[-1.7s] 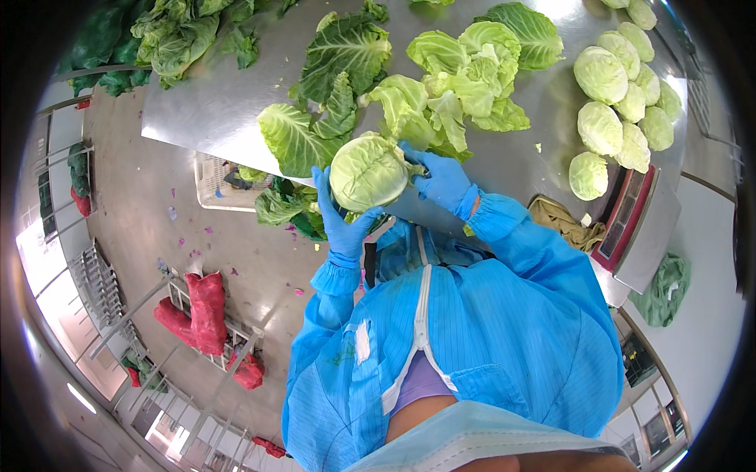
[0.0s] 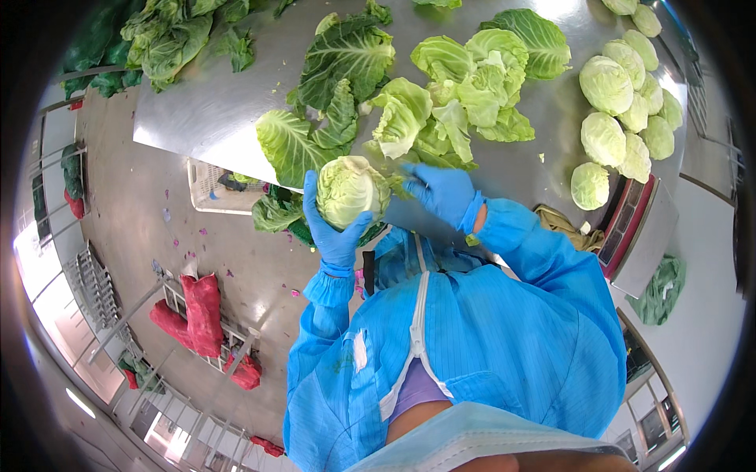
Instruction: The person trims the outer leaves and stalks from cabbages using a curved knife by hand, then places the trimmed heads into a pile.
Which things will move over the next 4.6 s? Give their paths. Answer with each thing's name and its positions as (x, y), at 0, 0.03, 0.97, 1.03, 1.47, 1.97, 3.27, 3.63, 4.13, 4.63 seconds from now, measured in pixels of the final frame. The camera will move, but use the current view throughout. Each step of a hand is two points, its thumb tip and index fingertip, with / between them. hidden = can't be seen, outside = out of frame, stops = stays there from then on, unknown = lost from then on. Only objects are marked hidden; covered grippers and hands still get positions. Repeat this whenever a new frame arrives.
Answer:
curved knife: (396, 175) (391, 175) (382, 173) (383, 170) (380, 144) (375, 140) (349, 134) (450, 128) (509, 204) (535, 209)
pale green cabbage head: (351, 192) (352, 193) (352, 193) (352, 193) (364, 205) (368, 204) (360, 186) (344, 184) (551, 51) (668, 107)
left hand: (373, 214)/(314, 179) (372, 215)/(313, 178) (367, 216)/(317, 172) (372, 220)/(321, 173) (386, 236)/(341, 190) (388, 233)/(351, 183) (378, 204)/(336, 160) (343, 202)/(305, 164) (550, 47)/(537, 18) (664, 125)/(687, 94)
right hand: (408, 182)/(408, 168) (406, 190)/(406, 179) (394, 179)/(395, 170) (392, 174)/(393, 169) (386, 178)/(367, 160) (388, 182)/(377, 173) (380, 160)/(385, 154) (434, 151)/(429, 166) (504, 206)/(497, 204) (532, 202)/(523, 208)

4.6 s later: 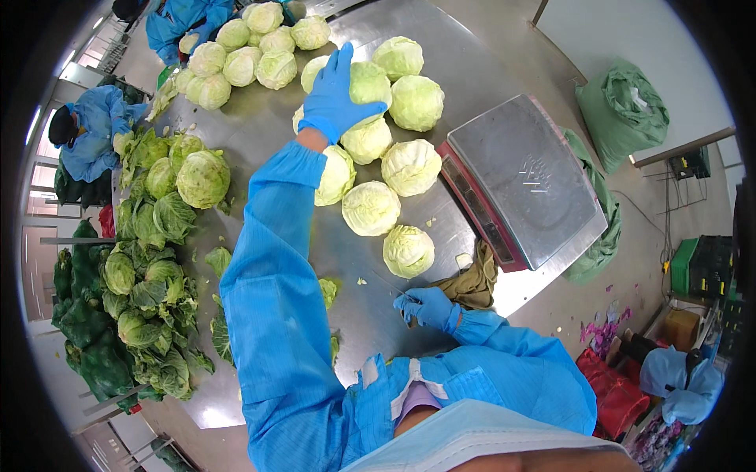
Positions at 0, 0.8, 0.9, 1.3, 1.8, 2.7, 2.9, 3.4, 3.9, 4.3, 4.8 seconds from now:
curved knife: (410, 300) (359, 302) (335, 298) (278, 283) (291, 354) (294, 379) (302, 380) (234, 284) (237, 280) (233, 279) (240, 280)
green cabbage: (169, 373) (169, 373) (169, 373) (169, 373) (169, 373) (169, 373) (169, 373) (169, 373) (178, 371) (196, 344) (203, 337)
bunch of loose cabbage leaves: (324, 309) (324, 309) (324, 309) (279, 324) (295, 379) (319, 399) (337, 381) (342, 406) stops
crumpled green cabbage leaf: hidden hidden hidden hidden hidden (293, 379) (293, 379) (279, 396) (224, 394) stops
left hand: (382, 101)/(346, 46) (277, 262)/(261, 235) (270, 312)/(240, 286) (295, 353)/(261, 337) (317, 394)/(285, 391) (321, 375)/(311, 378) (353, 350)/(342, 350) (272, 414)/(276, 405) (170, 376)/(170, 373) (180, 349)/(162, 342) (159, 317)/(134, 316)
right hand: (398, 302)/(402, 310) (371, 324)/(349, 295) (351, 312)/(324, 277) (290, 291)/(261, 275) (312, 367)/(287, 353) (308, 395)/(294, 391) (308, 399)/(306, 390) (238, 296)/(231, 290) (247, 296)/(241, 292) stops

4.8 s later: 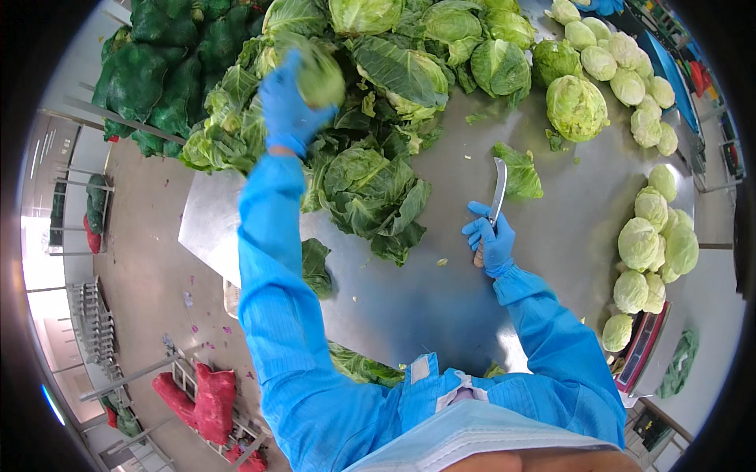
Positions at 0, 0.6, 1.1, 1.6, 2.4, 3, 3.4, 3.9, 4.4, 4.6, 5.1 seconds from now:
curved knife: (496, 203) (495, 194) (449, 238) (455, 282) (460, 284) (456, 325) (454, 347) (458, 330) (462, 318) (484, 293) (453, 340)
green cabbage: (367, 191) (414, 233) (417, 274) (441, 321) (422, 344) (429, 359) (435, 359) (436, 358) (425, 336) (426, 332) (439, 337)
leafy green cabbage: (310, 74) (353, 164) stops
long folded cabbage leaf: hidden hidden hidden hidden (435, 288) (432, 261) stops
cabbage stalk with leaves: hidden hidden hidden hidden hidden hidden hidden hidden (463, 324) (470, 305) (512, 303)
left hand: (333, 104)/(299, 61) (406, 212)/(383, 182) (428, 320)/(400, 300) (463, 351)/(412, 312) (441, 358)/(416, 331) (430, 374)/(418, 356) (437, 378)/(431, 355) (444, 368)/(432, 352) (439, 359)/(402, 334) (446, 353)/(404, 331) (464, 355)/(417, 339)
right hand: (479, 219)/(472, 207) (480, 211)/(475, 193) (437, 286)/(438, 251) (448, 319)/(461, 277) (452, 300)/(452, 287) (501, 344)/(502, 313) (470, 365)/(475, 356) (464, 348)/(465, 338) (471, 338)/(468, 335) (492, 305)/(487, 300) (470, 357)/(476, 317)

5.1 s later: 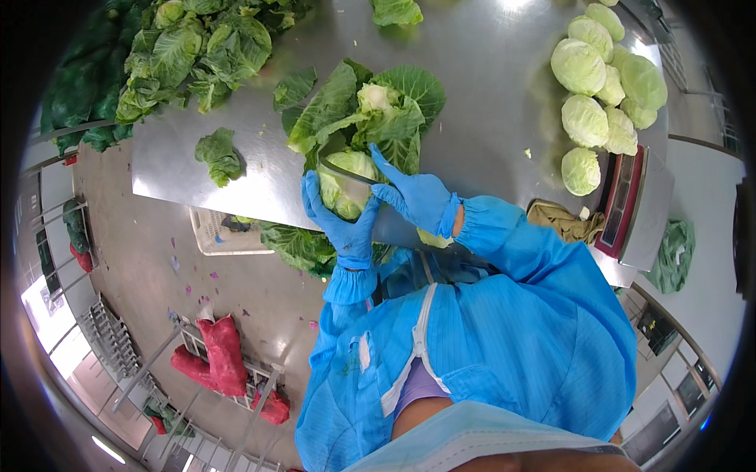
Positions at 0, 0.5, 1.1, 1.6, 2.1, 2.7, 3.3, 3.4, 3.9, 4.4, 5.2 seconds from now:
curved knife: (352, 175) (363, 147) (352, 169) (340, 178) hidden hidden (343, 149) (338, 147) (333, 143) (382, 76) (358, 184)
green cabbage: (350, 183) (349, 184) (344, 189) (346, 183) (352, 186) (353, 176) (342, 150) (341, 148) (340, 147) (345, 172) (353, 186)
left hand: (378, 197)/(313, 179) (383, 198)/(314, 183) (342, 222)/(317, 156) (351, 213)/(328, 152) (361, 216)/(318, 152) (356, 207)/(334, 143) (362, 172)/(314, 129) (361, 171)/(316, 127) (364, 168)/(314, 127) (366, 196)/(301, 164) (379, 210)/(314, 177)
right hand: (376, 191)/(376, 147) (371, 163)/(373, 136) (382, 172)/(381, 126) (362, 191)/(349, 143) (381, 116)/(380, 113) (371, 158)/(360, 136) (368, 165)/(364, 121) (363, 164)/(359, 121) (357, 158)/(352, 122) (384, 76)/(385, 85) (379, 205)/(389, 160)

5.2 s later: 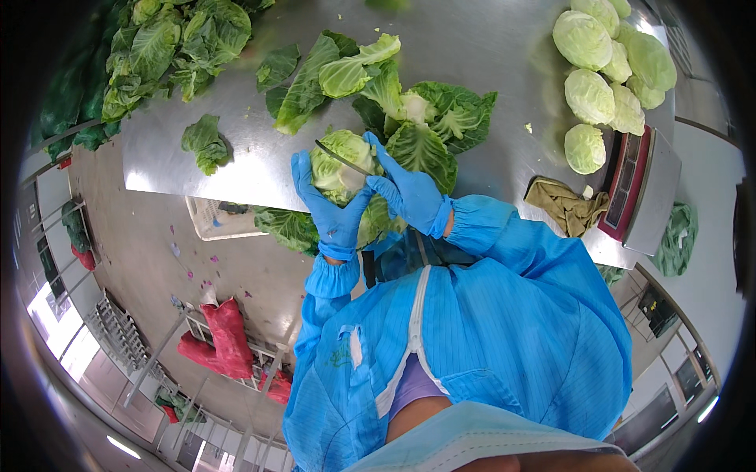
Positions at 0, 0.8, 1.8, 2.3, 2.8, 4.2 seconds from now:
curved knife: (348, 163) (340, 145) (332, 170) (385, 119) (314, 177) (362, 180)
green cabbage: (344, 165) (339, 175) (341, 204) (338, 205) (349, 205) (329, 194)
left hand: (372, 189)/(303, 158) (372, 196)/(300, 177) (377, 222)/(308, 201) (372, 225)/(301, 205) (380, 223)/(312, 195) (312, 212)/(311, 194)
right hand: (371, 185)/(381, 136) (364, 172)/(363, 146) (344, 196)/(339, 151) (371, 139)/(375, 134) (341, 201)/(342, 187) (387, 217)/(384, 198)

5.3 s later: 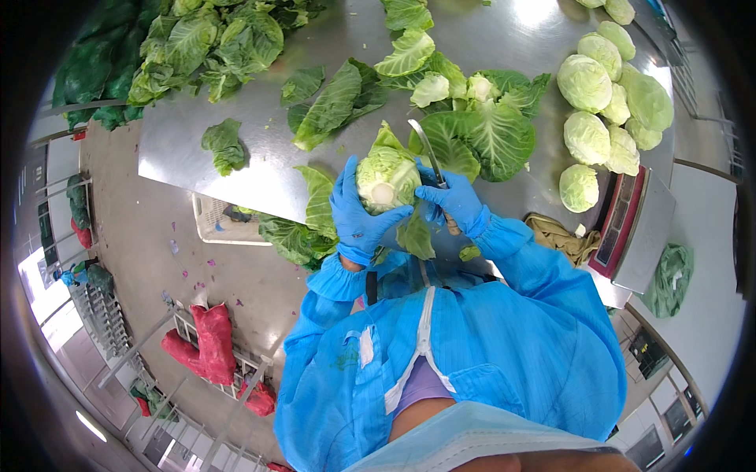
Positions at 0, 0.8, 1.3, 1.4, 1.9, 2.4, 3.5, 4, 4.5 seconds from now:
curved knife: (431, 159) (397, 174) (397, 167) (393, 164) (391, 169) (383, 162) (407, 174) (383, 198) (447, 165)
green cabbage: (387, 181) (393, 176) (393, 174) (391, 174) (393, 185) (392, 187) (400, 195) (402, 191) (407, 195)
left hand: (407, 209)/(351, 161) (420, 207)/(364, 158) (421, 202)/(363, 160) (420, 202)/(361, 161) (423, 199)/(359, 168) (412, 211)/(371, 155) (416, 221)/(368, 163) (425, 220)/(379, 158) (423, 227)/(385, 161)
right hand: (417, 190)/(417, 165) (417, 196)/(429, 152) (412, 188)/(422, 144) (409, 187)/(421, 142) (413, 188)/(418, 141) (400, 189)/(403, 148) (417, 198)/(425, 147) (408, 210)/(395, 190) (420, 183)/(427, 175)

